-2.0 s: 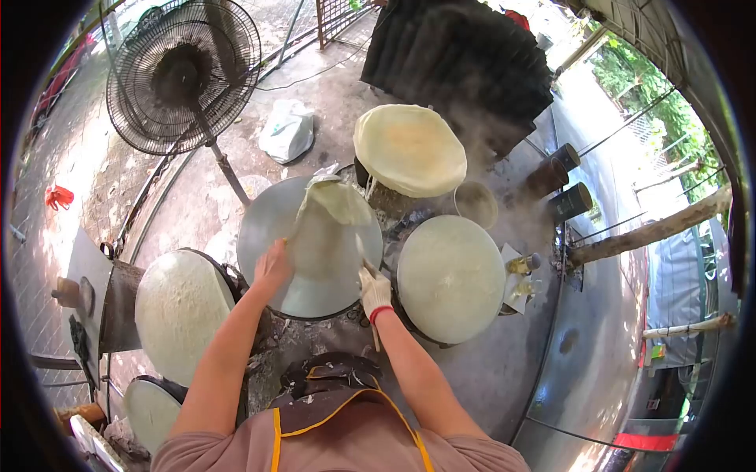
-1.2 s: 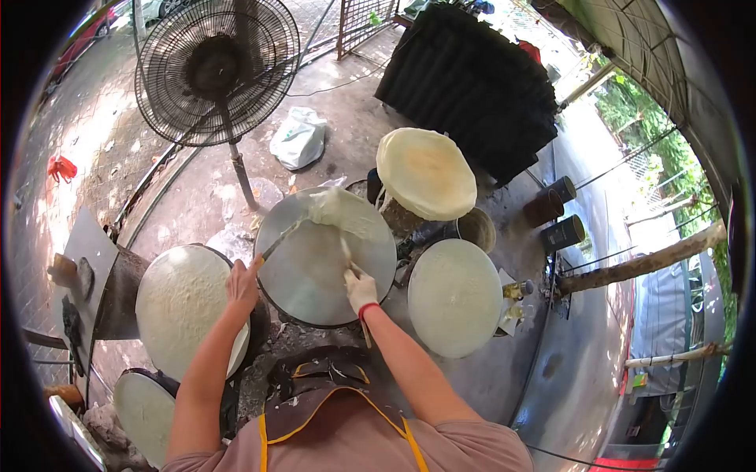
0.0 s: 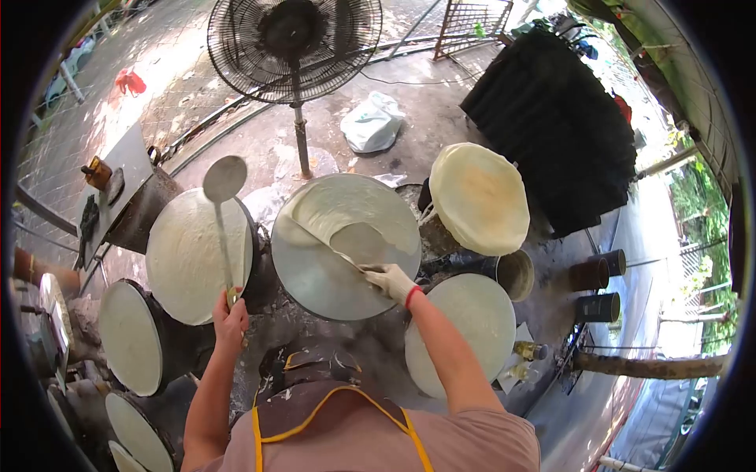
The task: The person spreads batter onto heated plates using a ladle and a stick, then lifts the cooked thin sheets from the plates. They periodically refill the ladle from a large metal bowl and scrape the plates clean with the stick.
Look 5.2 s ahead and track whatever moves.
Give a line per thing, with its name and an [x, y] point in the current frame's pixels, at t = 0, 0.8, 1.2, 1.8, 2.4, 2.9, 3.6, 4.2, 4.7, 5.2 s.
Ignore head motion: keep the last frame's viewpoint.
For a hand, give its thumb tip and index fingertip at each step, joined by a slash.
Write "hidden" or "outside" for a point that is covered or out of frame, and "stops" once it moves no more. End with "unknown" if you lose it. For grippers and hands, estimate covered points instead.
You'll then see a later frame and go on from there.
long-handled metal ladle: [222, 236] [200, 336] [212, 356] [167, 354] [159, 363] [205, 382] [281, 388] [244, 367] [266, 366] [298, 373]
long flat spreading stick: [343, 256] [365, 282] [395, 274] [270, 324] [298, 334] [342, 356] [372, 350] [383, 322] [396, 304] [380, 296]
left hand: [241, 302]/[240, 290] [238, 378]/[232, 368] [246, 396]/[242, 386] [181, 397]/[183, 388] [170, 402]/[173, 396] [216, 422]/[219, 416] [288, 433]/[289, 424] [248, 414]/[250, 405] [267, 407]/[268, 399] [298, 404]/[298, 404]
right hand: [367, 273]/[361, 270] [398, 280]/[395, 284] [398, 281]/[391, 278] [272, 334]/[272, 333] [284, 340]/[285, 339] [337, 369]/[336, 369] [379, 376]/[381, 369] [376, 323]/[381, 311] [397, 312]/[399, 302] [387, 310]/[384, 302]

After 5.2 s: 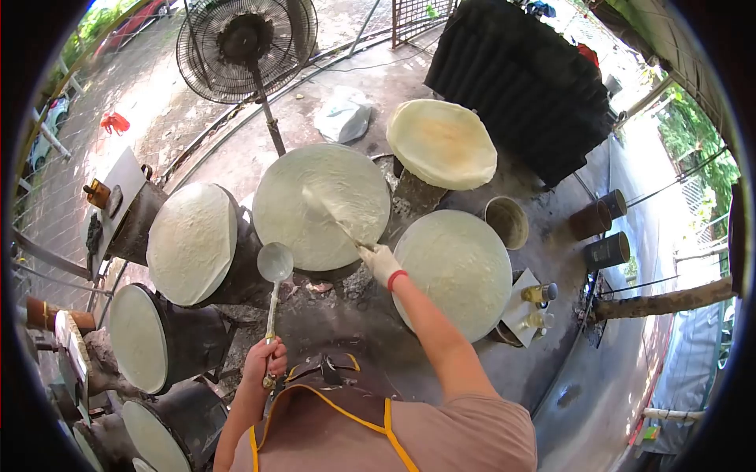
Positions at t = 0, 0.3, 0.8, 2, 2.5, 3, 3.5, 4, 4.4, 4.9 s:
long-handled metal ladle: [273, 307] [272, 280] [266, 271] [120, 417] [110, 395] [109, 336] [135, 327] [202, 292] [205, 301] outside
long flat spreading stick: [352, 236] [351, 240] [359, 293] [126, 298] [148, 221] [219, 220] [264, 200] [402, 112] [390, 142] [203, 352]
thin round pale sheet: [137, 337] [137, 337] [137, 337] [131, 344] [127, 276] [179, 248] [194, 209] hidden hidden hidden
thin round pale sheet: [191, 243] [191, 243] [191, 243] [191, 243] [191, 243] [250, 205] [339, 159] [442, 120] [438, 142] [438, 142]
left hand: [275, 341]/[276, 341] [283, 314]/[278, 318] [276, 314]/[274, 316] [131, 427]/[131, 424] [122, 409]/[121, 405] [117, 358]/[119, 353] [146, 348]/[147, 345] [208, 319]/[211, 315] [214, 334]/[218, 327] outside
right hand: [361, 248]/[359, 244] [362, 255]/[360, 257] [360, 287]/[355, 281] [130, 306]/[137, 300] [148, 248]/[153, 247] [210, 230]/[223, 225] [250, 165]/[252, 162] [420, 114]/[422, 115] [408, 160]/[414, 156] [227, 348]/[212, 341]

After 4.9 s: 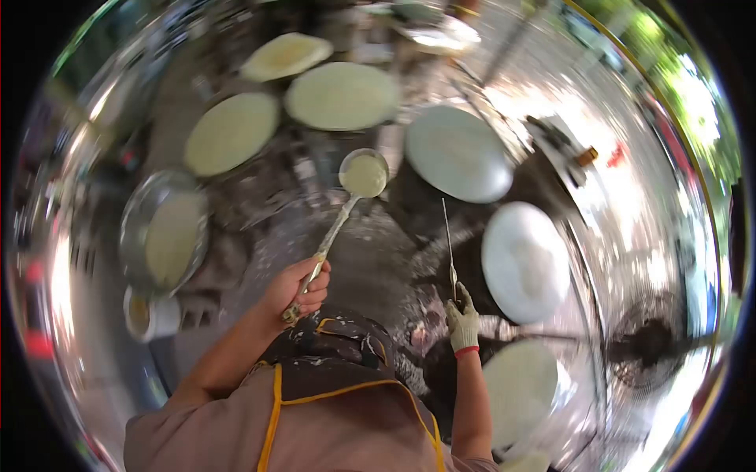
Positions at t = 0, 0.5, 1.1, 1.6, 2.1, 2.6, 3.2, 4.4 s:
long-handled metal ladle: [337, 227] [155, 266] [130, 235] [159, 243] [93, 182] [153, 169] [473, 245] [558, 233]
long flat spreading stick: [452, 269] [177, 221] [152, 215] [171, 211] [119, 181] [195, 155] [440, 292] [530, 304]
left hand: [317, 261]/[325, 269] [163, 280]/[163, 282] [135, 250]/[136, 254] [166, 256]/[164, 258] [96, 199]/[97, 203] [152, 193]/[149, 196] [444, 259]/[439, 256] [533, 221]/[539, 221]
right hand: [449, 303]/[459, 286] [186, 217]/[192, 217] [157, 215]/[160, 217] [174, 212]/[179, 216] [118, 181]/[120, 185] [200, 171]/[204, 163] [441, 322]/[447, 309] [526, 301]/[521, 299]

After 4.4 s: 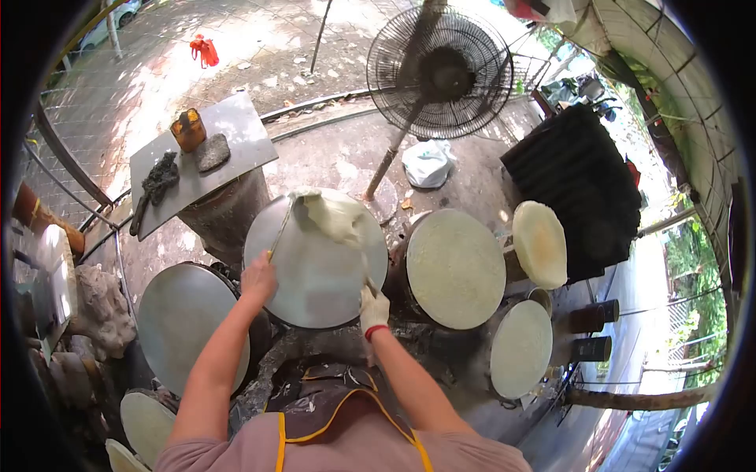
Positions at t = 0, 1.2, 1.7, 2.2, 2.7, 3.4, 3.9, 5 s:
long-handled metal ladle: [283, 227] [242, 279] [234, 307] [281, 328] [311, 351] [287, 375] [207, 421] [347, 413]
long flat spreading stick: [367, 274] [314, 256] [332, 253] [351, 226] [338, 265] [358, 330] [289, 355] [385, 314]
left hand: [269, 268]/[267, 255] [245, 337]/[235, 320] [267, 348]/[263, 344] [307, 376]/[294, 369] [336, 397]/[322, 388] [301, 422]/[290, 411] [245, 459]/[241, 451] [376, 448]/[372, 439]
right hand: [366, 284]/[360, 281] [335, 270]/[332, 269] [354, 257]/[349, 258] [360, 239]/[356, 240] [354, 264]/[351, 268] [365, 351]/[358, 349] [290, 368]/[293, 361] [397, 329]/[394, 325]

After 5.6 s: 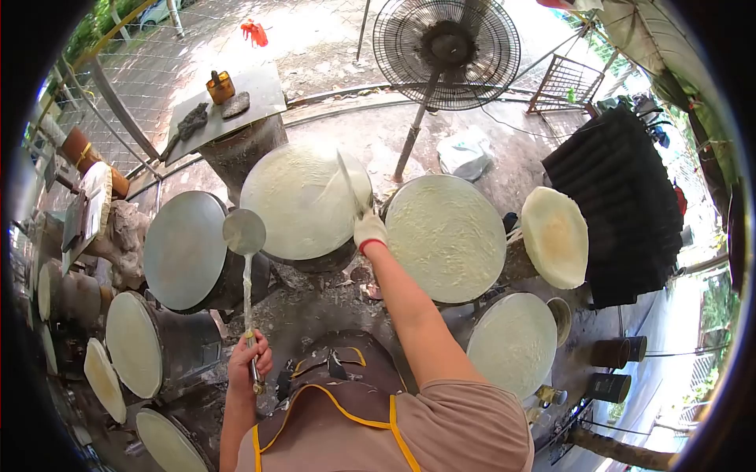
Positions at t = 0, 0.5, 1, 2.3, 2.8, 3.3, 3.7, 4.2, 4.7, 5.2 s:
long-handled metal ladle: [247, 289] [243, 296] [275, 293] [249, 284] [204, 273] [179, 271] [143, 226] [170, 226] [146, 239] [135, 255]
long flat spreading stick: [357, 203] [339, 228] [351, 215] [330, 250] [307, 267] [348, 223] [241, 239] [208, 241] [199, 236] [168, 241]
left hand: [255, 345]/[256, 335] [248, 340]/[249, 334] [276, 329]/[278, 325] [253, 315]/[253, 319] [206, 306]/[214, 301] [178, 305]/[185, 302] [151, 259]/[153, 257] [169, 260]/[168, 253] [150, 271]/[144, 263] [134, 297]/[129, 275]
right hand: [356, 215]/[365, 210] [342, 244]/[342, 237] [354, 227]/[354, 223] [345, 270]/[341, 264] [326, 275]/[324, 270] [351, 238]/[350, 233] [247, 258]/[250, 251] [208, 252]/[216, 245] [198, 245]/[203, 240] [172, 249]/[177, 247]

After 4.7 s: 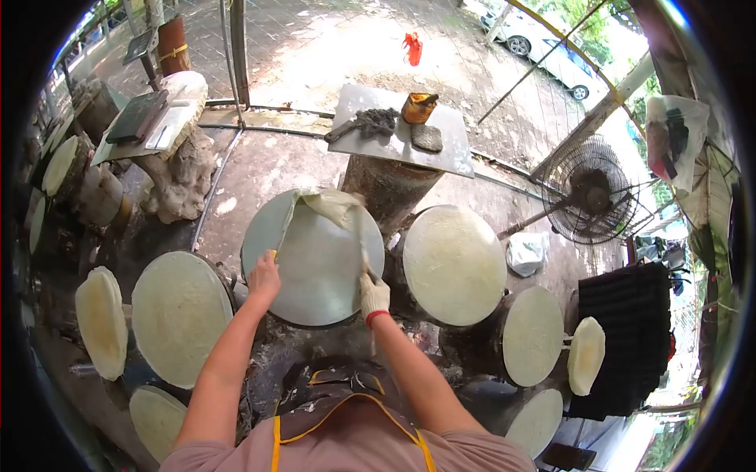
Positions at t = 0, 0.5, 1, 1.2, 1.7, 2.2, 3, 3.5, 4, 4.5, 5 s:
long-handled metal ladle: [286, 227] [264, 239] [242, 271] [248, 282] [231, 310] [225, 374] [261, 404] [226, 417] [202, 443] [222, 445] [280, 436]
long flat spreading stick: [365, 262] [325, 250] [341, 247] [310, 256] [340, 237] [329, 217] [358, 257] [354, 321] [275, 350] [313, 362] [374, 314]
left hand: [276, 267]/[269, 253] [237, 287]/[243, 259] [222, 320]/[225, 294] [234, 338]/[232, 312] [262, 357]/[253, 346] [273, 398]/[265, 393] [308, 422]/[298, 416] [262, 446]/[257, 437] outside/[229, 465] outside/[248, 467] [306, 465]/[305, 457]
right hand: [364, 273]/[363, 267] [333, 264]/[331, 260] [348, 258]/[347, 254] [327, 268]/[326, 264] [346, 244]/[342, 243] [344, 222]/[340, 227] [360, 256]/[359, 260] [364, 341]/[359, 339] [272, 365]/[276, 357] [310, 375]/[312, 369] [375, 328]/[374, 324]

